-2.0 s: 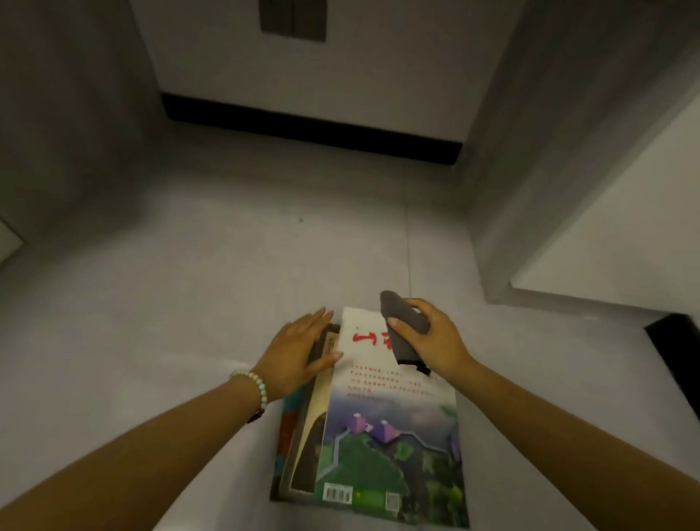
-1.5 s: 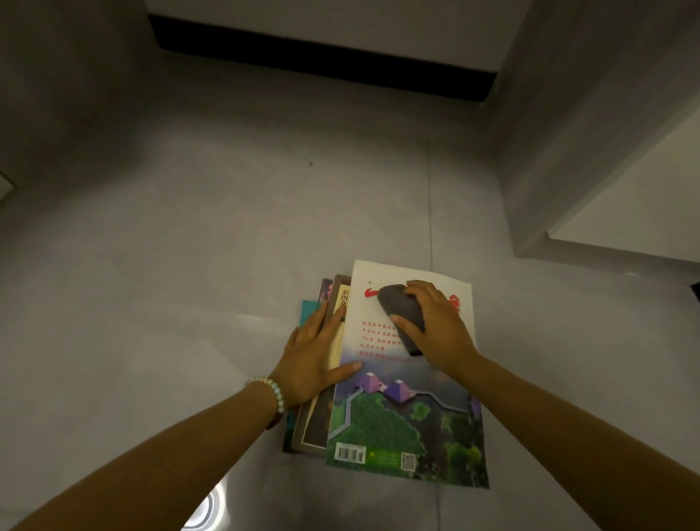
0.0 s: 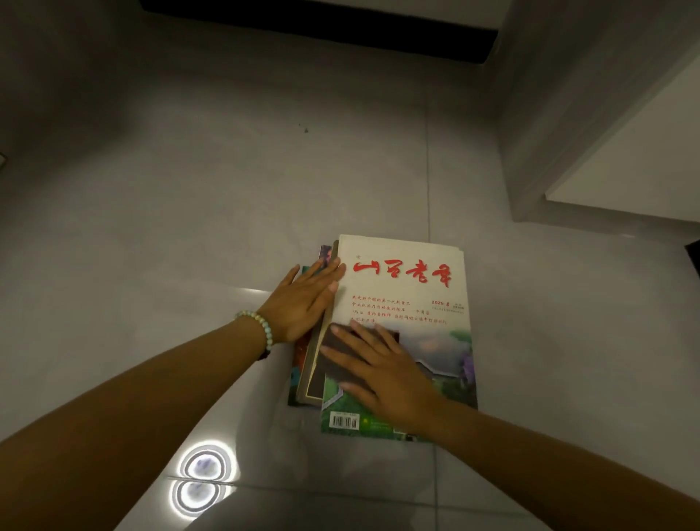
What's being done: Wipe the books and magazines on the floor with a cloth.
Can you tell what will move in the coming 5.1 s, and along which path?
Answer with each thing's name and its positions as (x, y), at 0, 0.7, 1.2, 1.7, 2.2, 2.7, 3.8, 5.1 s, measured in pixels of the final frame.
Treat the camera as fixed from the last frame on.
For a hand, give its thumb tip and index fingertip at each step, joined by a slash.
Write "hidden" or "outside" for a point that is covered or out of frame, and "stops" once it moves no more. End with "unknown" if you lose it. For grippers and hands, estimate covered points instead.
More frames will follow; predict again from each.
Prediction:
grey cleaning cloth: (348, 350) (367, 372) (416, 381) (440, 312) (444, 297) (476, 340) (447, 281) (414, 273)
left hand: (334, 288)/(342, 261) (362, 305)/(344, 262) (403, 313)/(399, 272) (409, 289)/(401, 256) (411, 289)/(402, 253) (417, 322)/(412, 284) (421, 252)/(413, 254) (362, 277)/(321, 234)
right hand: (337, 378)/(322, 344) (359, 398)/(354, 358) (409, 403)/(406, 362) (431, 320)/(439, 291) (436, 293)/(452, 270) (470, 325)/(464, 325) (444, 262)/(448, 246) (399, 293)/(405, 254)

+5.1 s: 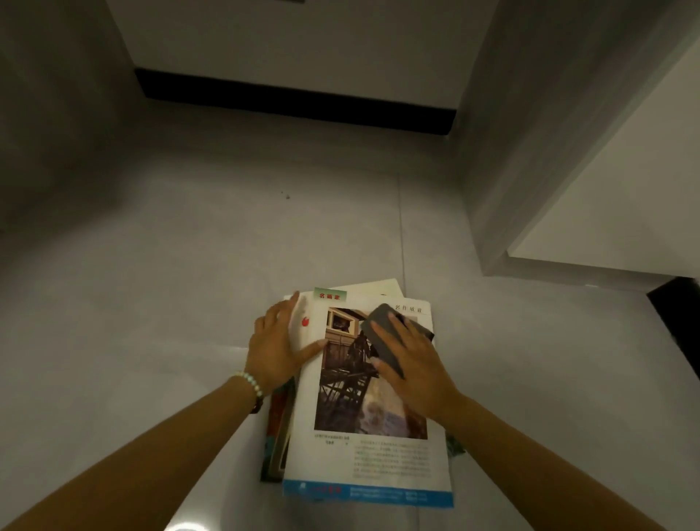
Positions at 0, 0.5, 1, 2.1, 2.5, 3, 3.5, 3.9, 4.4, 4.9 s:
grey cleaning cloth: (386, 332) (315, 308) (356, 295) (324, 416) (345, 431) (405, 400) (399, 321) (415, 323) (434, 358) (443, 406)
left hand: (336, 338)/(298, 295) (319, 353)/(294, 302) (320, 352)/(296, 300) (319, 344)/(317, 311) (334, 360)/(333, 318) (369, 360)/(365, 339) (379, 330)/(374, 305) (382, 333)/(375, 300) (394, 346)/(394, 326) (400, 369)/(396, 330)
right hand: (371, 353)/(378, 312) (315, 331)/(303, 304) (350, 306)/(348, 280) (327, 451)/(312, 415) (350, 465)/(333, 425) (404, 418)/(403, 381) (393, 329)/(395, 305) (407, 321)/(421, 296) (423, 357)/(431, 335) (436, 405)/(448, 375)

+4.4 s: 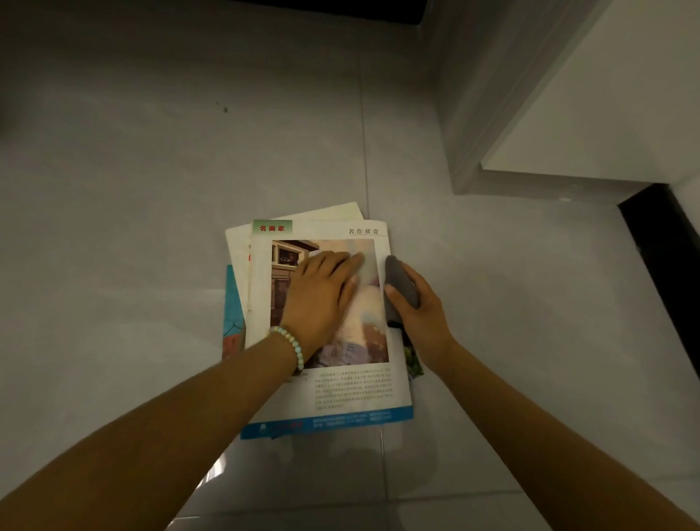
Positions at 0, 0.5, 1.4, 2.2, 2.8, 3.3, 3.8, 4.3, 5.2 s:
grey cleaning cloth: (399, 287) (408, 334) (399, 398) (393, 285) (321, 268) hidden hidden hidden hidden
magazine with red Chinese title: (326, 322) (326, 322) (326, 322) (316, 327) (287, 325) hidden hidden hidden hidden
left hand: (355, 277)/(356, 256) (362, 301)/(358, 260) (365, 319)/(363, 279) (334, 265)/(353, 280) (263, 222)/(275, 236) unknown
right hand: (387, 287)/(396, 262) (400, 334)/(414, 303) (387, 409)/(406, 368) (381, 278)/(377, 269) (308, 260)/(312, 252) unknown

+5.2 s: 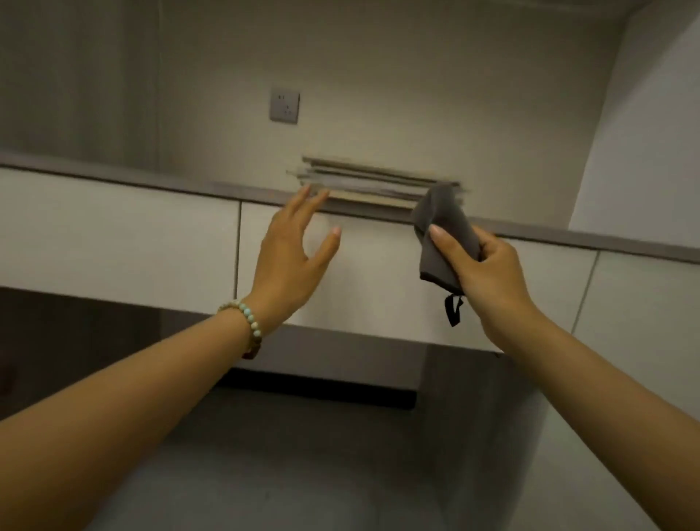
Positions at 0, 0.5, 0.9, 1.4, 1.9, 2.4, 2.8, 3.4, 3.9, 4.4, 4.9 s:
grey cleaning cloth: (444, 235) outside outside outside outside outside outside outside outside outside outside
left hand: (342, 226)/(328, 186) outside outside outside outside outside outside outside outside outside outside
right hand: (433, 224)/(434, 220) outside outside outside outside outside outside outside outside outside outside

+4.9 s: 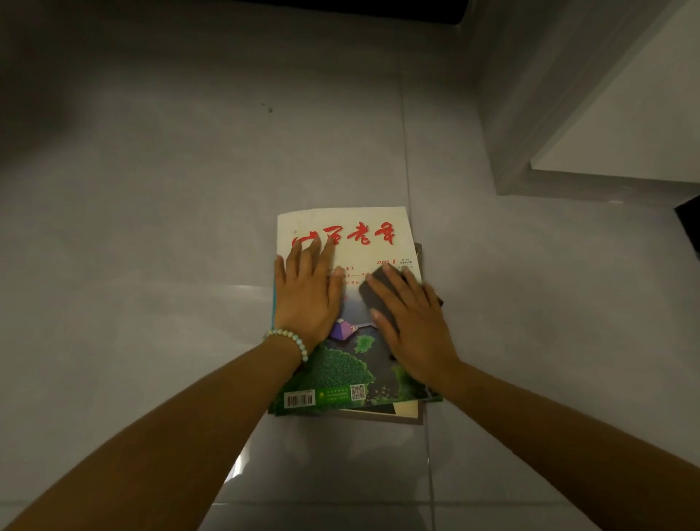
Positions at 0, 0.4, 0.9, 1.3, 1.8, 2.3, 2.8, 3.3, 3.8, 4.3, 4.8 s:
grey cleaning cloth: (381, 293) (372, 235) (393, 234) (469, 311) (407, 275) (413, 265) (376, 251) (305, 249) (420, 249) (360, 295) (330, 333)
magazine with red Chinese title: (350, 308) (350, 308) (350, 308) (395, 312) (388, 316) (383, 342) (372, 328) stops
left hand: (339, 270)/(327, 236) (342, 269)/(327, 233) (346, 269)/(329, 234) (390, 285)/(374, 242) (376, 221)/(375, 235) (341, 242)/(340, 237) (335, 321)/(302, 256) (333, 321)/(303, 258) (331, 316)/(315, 259) (309, 284)/(319, 256) (308, 286)/(318, 258)
right hand: (372, 306)/(370, 277) (365, 234)/(363, 213) (388, 226)/(394, 209) (468, 290)/(453, 293) (421, 253)/(396, 263) (412, 247)/(413, 222) (367, 270)/(363, 234) (303, 264)/(288, 234) (409, 254)/(418, 226) (350, 321)/(342, 283) (335, 359)/(317, 331)

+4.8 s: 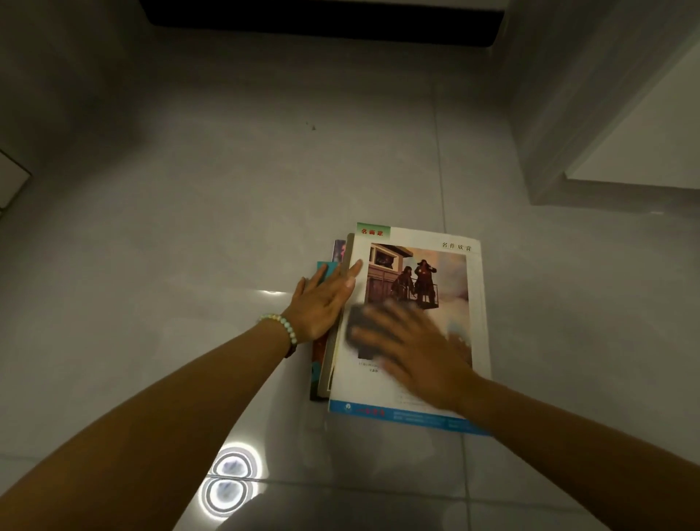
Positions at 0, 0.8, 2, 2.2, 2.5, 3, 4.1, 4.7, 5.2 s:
grey cleaning cloth: (370, 328) (429, 355) (428, 247) (440, 277) (466, 251) (481, 303) (491, 362) (444, 223) hidden
magazine with red Chinese title: (413, 324) (413, 324) (413, 324) (413, 324) (413, 324) (413, 324) (433, 322) (409, 236) hidden
left hand: (350, 283)/(359, 259) (396, 297)/(397, 261) (399, 284)/(395, 252) (402, 288)/(395, 251) (426, 289)/(412, 250) (447, 291)/(432, 254) (457, 309)/(444, 280) (422, 158)/(418, 194) unknown
right hand: (375, 352)/(357, 326) (429, 375)/(422, 338) (424, 255)/(426, 231) (430, 283)/(442, 251) (467, 242)/(471, 236) (478, 295)/(476, 282) (488, 346)/(469, 340) (440, 209)/(432, 196) unknown

